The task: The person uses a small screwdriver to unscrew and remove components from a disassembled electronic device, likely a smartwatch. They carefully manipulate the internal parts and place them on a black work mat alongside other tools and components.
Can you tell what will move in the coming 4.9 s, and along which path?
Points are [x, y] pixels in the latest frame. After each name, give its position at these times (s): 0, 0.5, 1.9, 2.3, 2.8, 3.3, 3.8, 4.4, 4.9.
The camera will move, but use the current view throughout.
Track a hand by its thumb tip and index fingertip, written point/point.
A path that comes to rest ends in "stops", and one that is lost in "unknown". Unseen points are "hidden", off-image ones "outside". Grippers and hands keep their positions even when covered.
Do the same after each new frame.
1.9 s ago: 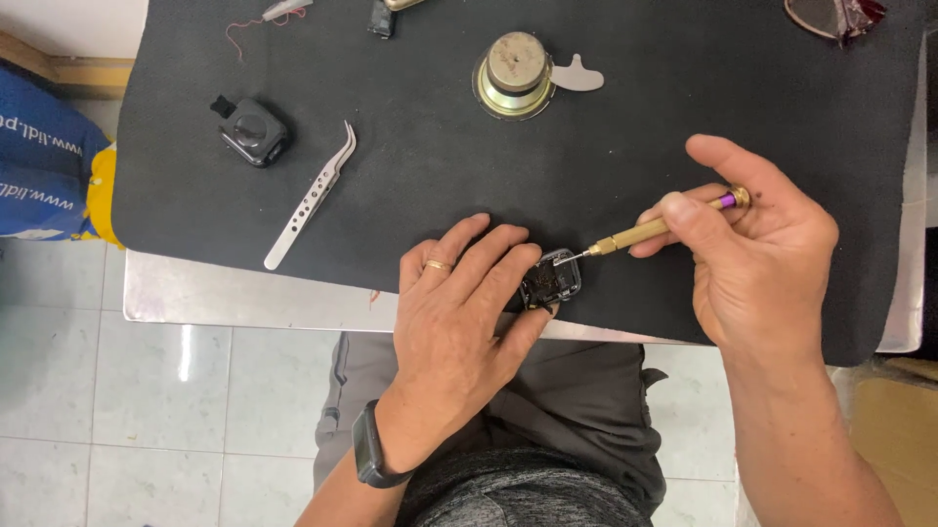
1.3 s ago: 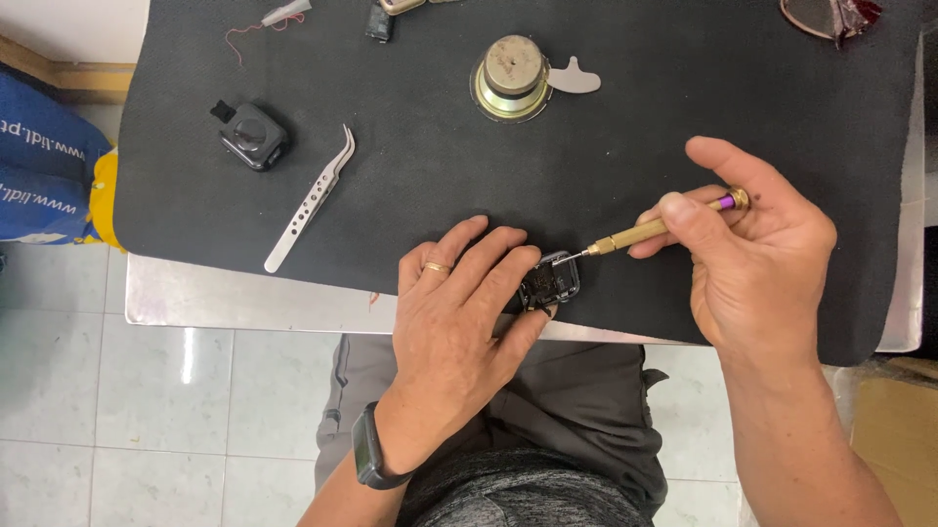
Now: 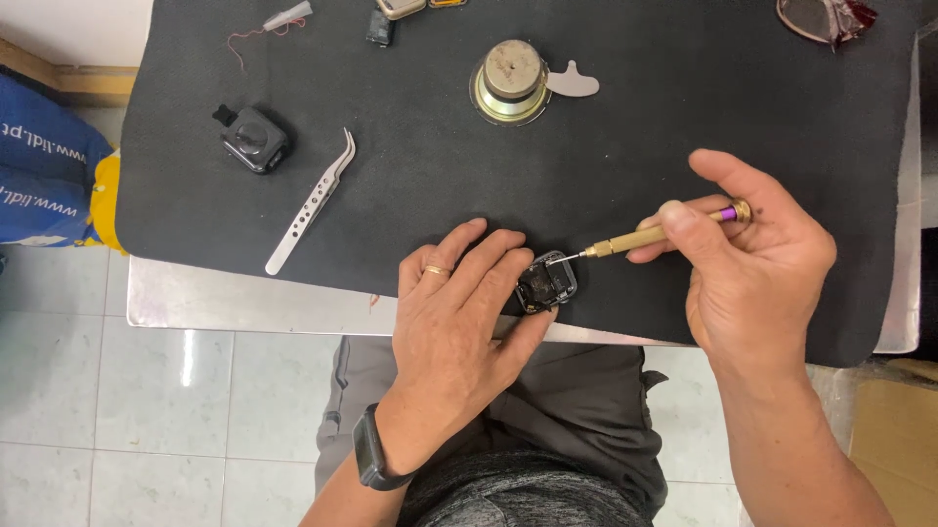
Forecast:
gold precision screwdriver: [649, 236] [650, 237] [650, 237] [650, 237] [650, 241] [660, 253] [653, 275] [650, 268] [649, 263]
left hand: [548, 299]/[528, 256] [548, 299]/[528, 256] [548, 299]/[531, 257] [548, 300]/[528, 256] [555, 299]/[527, 257] [560, 302]/[525, 259] [568, 305]/[523, 263] stops
right hand: [667, 207]/[692, 159] [666, 210]/[692, 162] [668, 209]/[695, 160] [667, 209]/[691, 165] [667, 212]/[693, 173] [685, 229]/[718, 183] [672, 276]/[728, 214] [667, 272]/[729, 201] [664, 266]/[723, 191]

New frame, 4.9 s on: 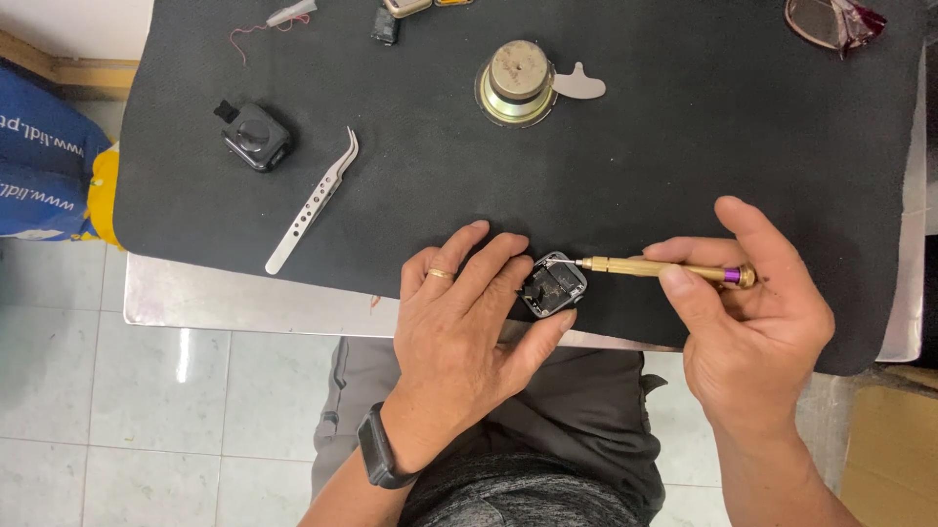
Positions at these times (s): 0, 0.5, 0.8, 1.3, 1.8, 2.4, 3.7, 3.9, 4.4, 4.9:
gold precision screwdriver: [652, 269] [649, 269] [649, 268] [664, 256] [696, 261] [660, 261] [646, 310] [645, 312] [647, 315] [652, 316]
left hand: [574, 310]/[527, 269] [572, 308]/[526, 267] [572, 308]/[530, 265] [578, 332]/[536, 258] [629, 259]/[624, 251] [620, 218]/[592, 256] [558, 297]/[564, 248] stops
right hand: [668, 272]/[728, 198] [664, 271]/[720, 199] [670, 269]/[728, 194] [698, 242]/[719, 182] [707, 259]/[764, 191] [647, 263]/[647, 242] [638, 313]/[629, 289] [633, 315]/[626, 294] [637, 317]/[632, 294] [643, 323]/[638, 298]

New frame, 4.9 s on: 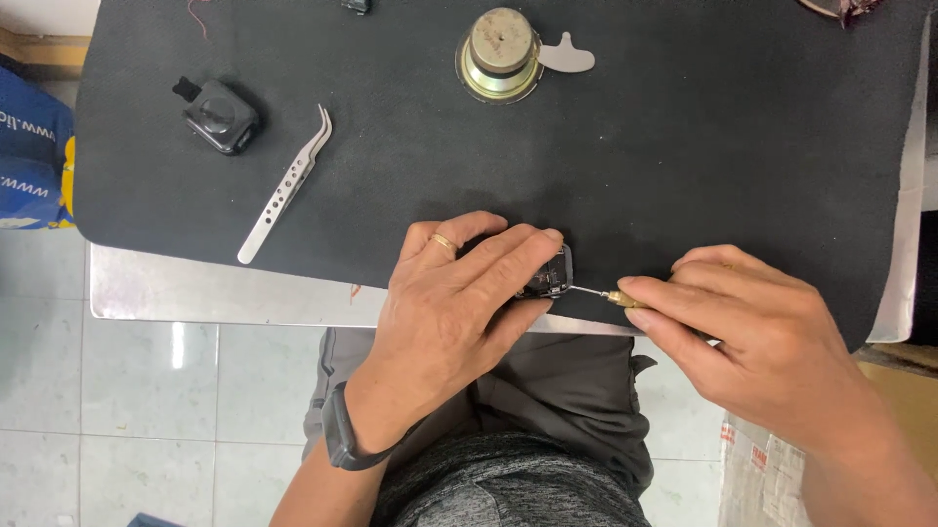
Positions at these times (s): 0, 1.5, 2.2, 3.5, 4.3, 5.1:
right hand: [632, 311]/[626, 286] [631, 308]/[621, 292] [666, 289]/[618, 291] [637, 315]/[616, 296] [633, 305]/[626, 301] [638, 287]/[636, 322]

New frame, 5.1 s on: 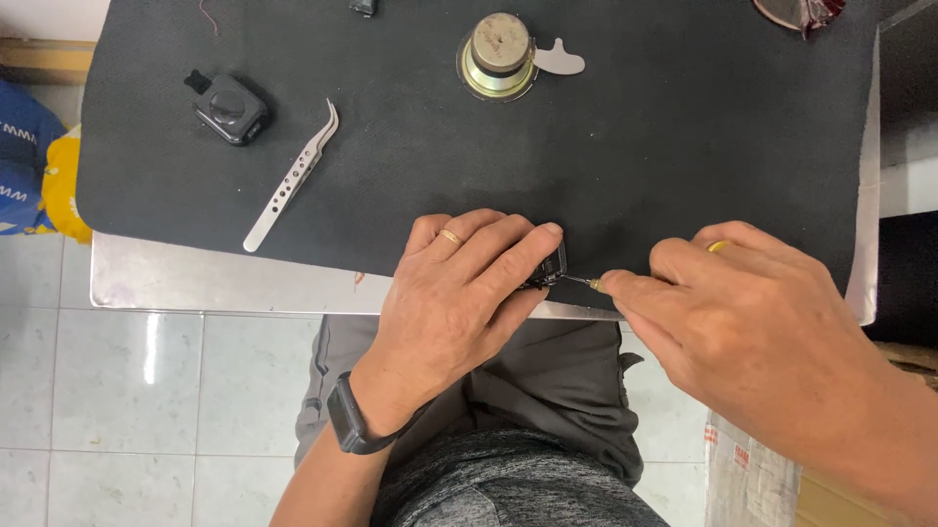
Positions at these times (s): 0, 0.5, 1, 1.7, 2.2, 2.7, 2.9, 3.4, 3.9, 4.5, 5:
gold precision screwdriver: [627, 293] [623, 292] [629, 290] [657, 273] [649, 277] stops
right hand: [635, 266]/[634, 299] [628, 262]/[657, 321] [614, 290]/[634, 290] [650, 283]/[634, 273] [638, 281]/[630, 295] [632, 282]/[640, 310] [637, 278]/[640, 308] [632, 278]/[641, 311] [629, 277]/[638, 314] [627, 277]/[635, 308] [628, 277]/[635, 305]

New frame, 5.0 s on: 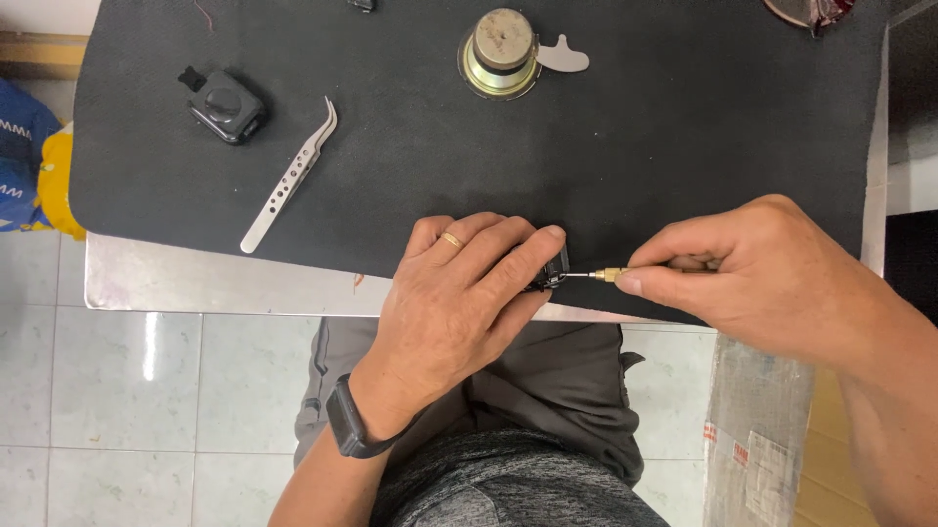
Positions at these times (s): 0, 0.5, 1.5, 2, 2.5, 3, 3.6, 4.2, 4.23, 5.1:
gold precision screwdriver: [646, 272] [650, 271] [651, 269] [654, 269] [661, 262] [651, 261] [643, 259] [637, 256] stops
left hand: [544, 275]/[554, 233] [545, 278]/[553, 233] [546, 277]/[552, 231] [546, 277]/[551, 231] [543, 275]/[551, 230] [543, 277]/[545, 221] stops
right hand: [625, 280]/[632, 308] [629, 279]/[630, 306] [632, 281]/[624, 288] [638, 282]/[625, 280] [641, 274]/[636, 265] [628, 263]/[626, 243] [619, 259]/[624, 245] stops

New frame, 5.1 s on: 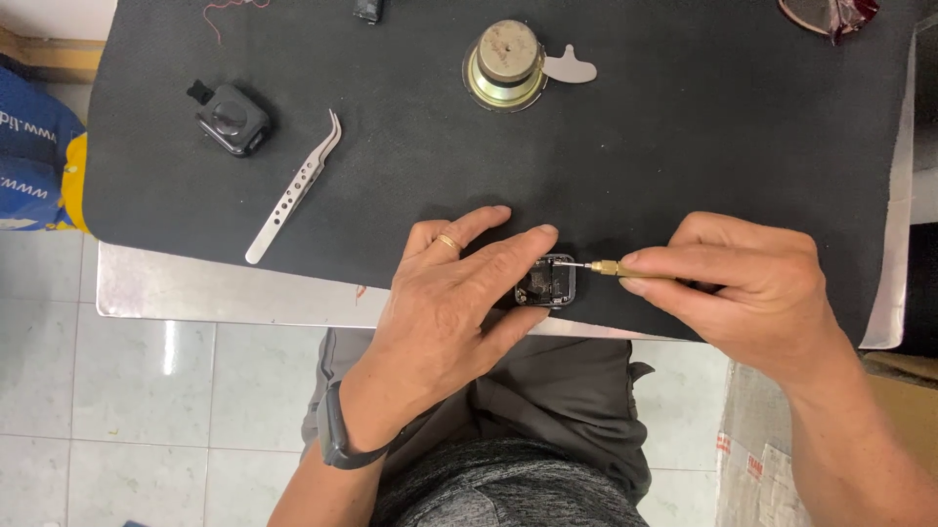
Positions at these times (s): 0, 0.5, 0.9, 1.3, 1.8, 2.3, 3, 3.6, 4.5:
gold precision screwdriver: [643, 272] [644, 272] [644, 273] [645, 274] [639, 279] [622, 291] [617, 296] [607, 300] [633, 287]
right hand: [626, 274]/[628, 262] [627, 275]/[629, 262] [622, 277]/[627, 262] [621, 275]/[629, 260] [619, 274]/[629, 265] [621, 275]/[626, 288] [621, 274]/[623, 293] [598, 283]/[617, 302] [623, 284]/[636, 277]

